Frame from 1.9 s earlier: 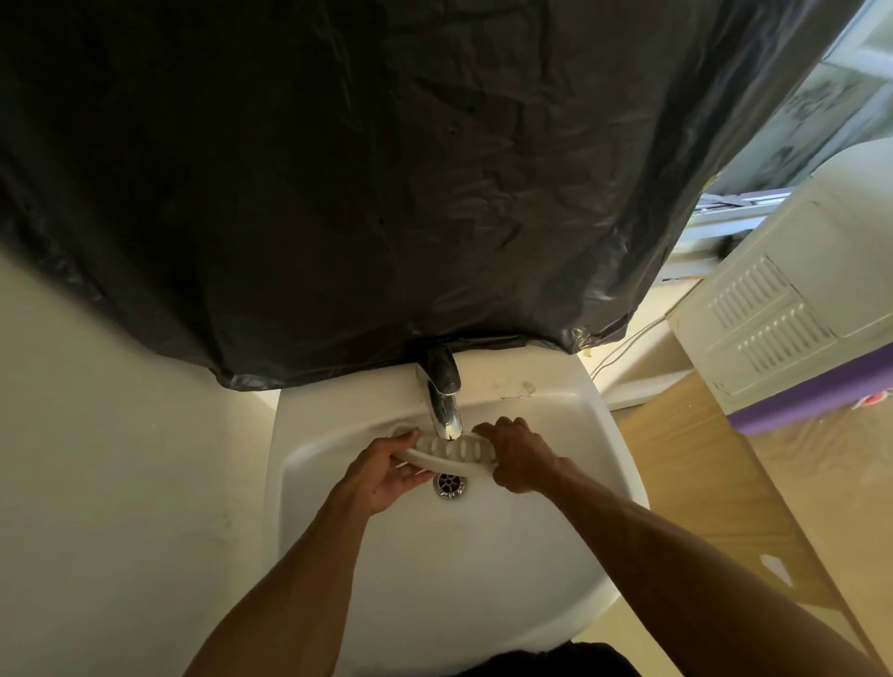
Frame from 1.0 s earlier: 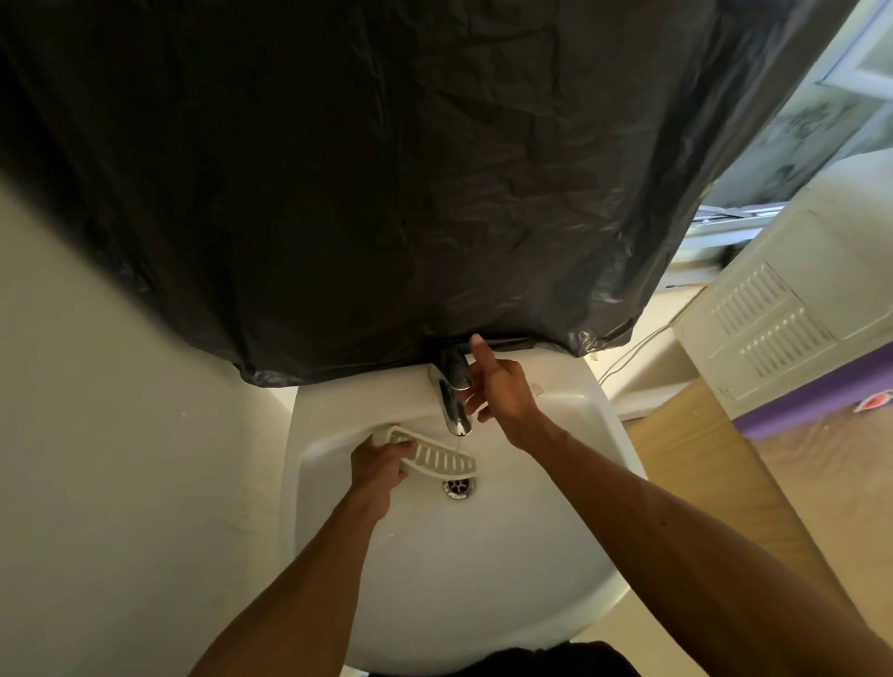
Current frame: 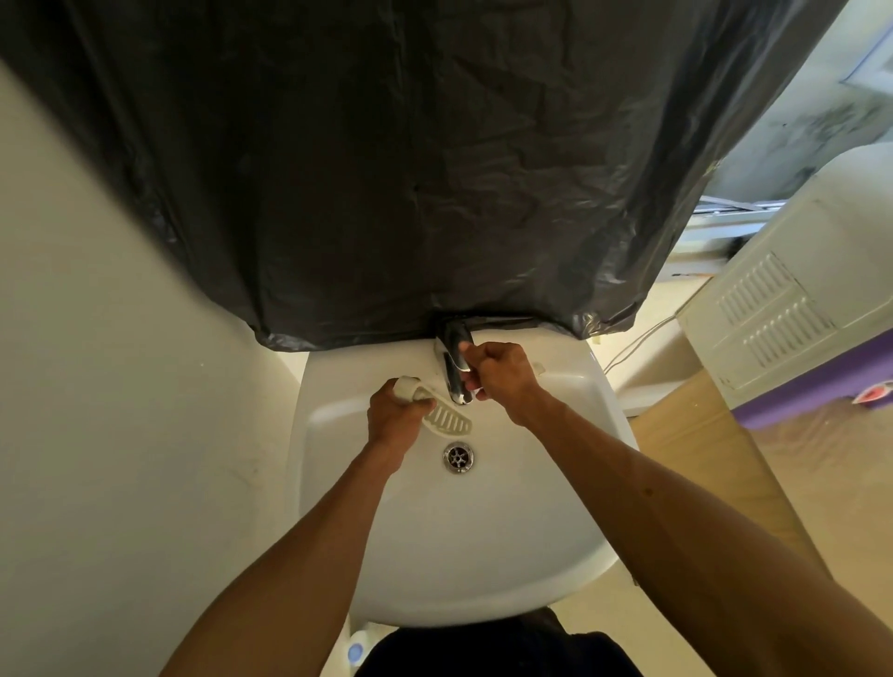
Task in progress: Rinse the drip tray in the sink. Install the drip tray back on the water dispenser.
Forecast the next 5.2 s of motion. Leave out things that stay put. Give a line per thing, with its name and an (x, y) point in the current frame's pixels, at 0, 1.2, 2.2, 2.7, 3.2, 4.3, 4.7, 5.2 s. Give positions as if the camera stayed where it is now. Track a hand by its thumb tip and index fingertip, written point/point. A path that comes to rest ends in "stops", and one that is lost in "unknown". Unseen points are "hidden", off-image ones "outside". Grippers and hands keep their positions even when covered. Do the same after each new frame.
white slotted drip tray: (434, 408) (453, 426) (464, 430) (469, 432) (462, 442) (499, 457) (515, 460) (521, 457)
left hand: (435, 404)/(424, 384) (414, 418)/(409, 412) (418, 444)/(405, 422) (418, 450)/(407, 423) (408, 430)/(405, 437) (444, 442)/(441, 474) (460, 471)/(460, 467) (465, 466)/(461, 442)
right hand: (466, 344)/(463, 363) (507, 432)/(507, 426) (527, 444)/(529, 426) (531, 451)/(535, 430) (524, 455)/(521, 438) (551, 438)/(560, 454) (567, 462)/(570, 451) (577, 470)/(584, 439)

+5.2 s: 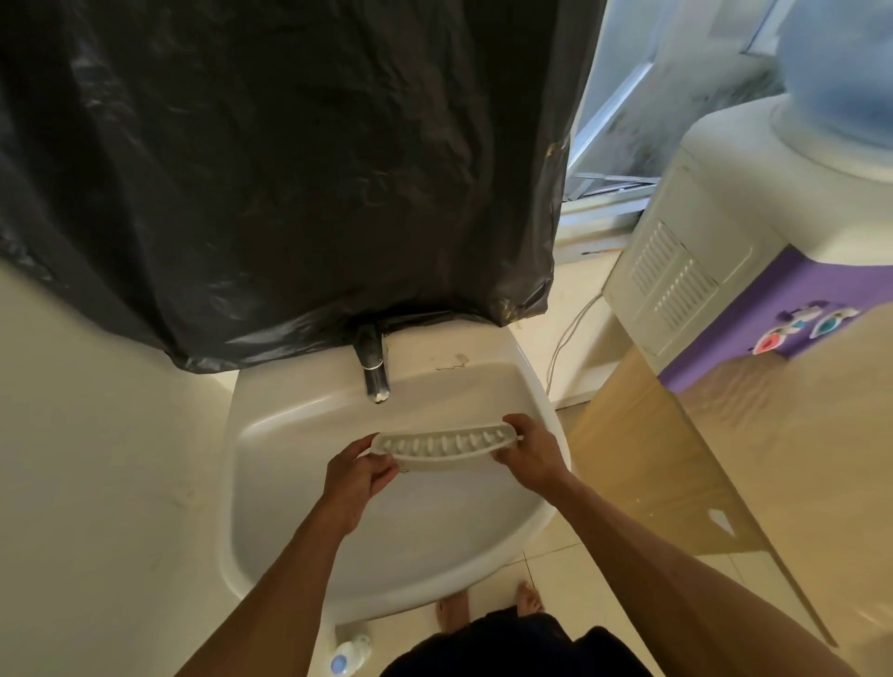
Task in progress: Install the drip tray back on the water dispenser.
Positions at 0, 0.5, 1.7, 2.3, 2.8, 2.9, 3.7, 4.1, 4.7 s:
white slotted drip tray: (444, 445) (521, 424) (778, 398) (754, 376) (742, 370) (738, 370) (743, 367) stops
left hand: (390, 461)/(386, 439) (462, 431)/(453, 410) (736, 413)/(717, 395) (720, 390)/(701, 392) (691, 389)/(677, 395) (678, 400)/(672, 400) (710, 380)/(672, 389) (729, 377)/(673, 375) (719, 381)/(669, 372)
right hand: (495, 451)/(504, 420) (573, 444)/(585, 414) (829, 409)/(840, 378) (796, 390)/(810, 355) (786, 377)/(802, 355) (784, 376)/(799, 354) (781, 372)/(804, 345) (777, 370)/(807, 327) (777, 373)/(806, 332)

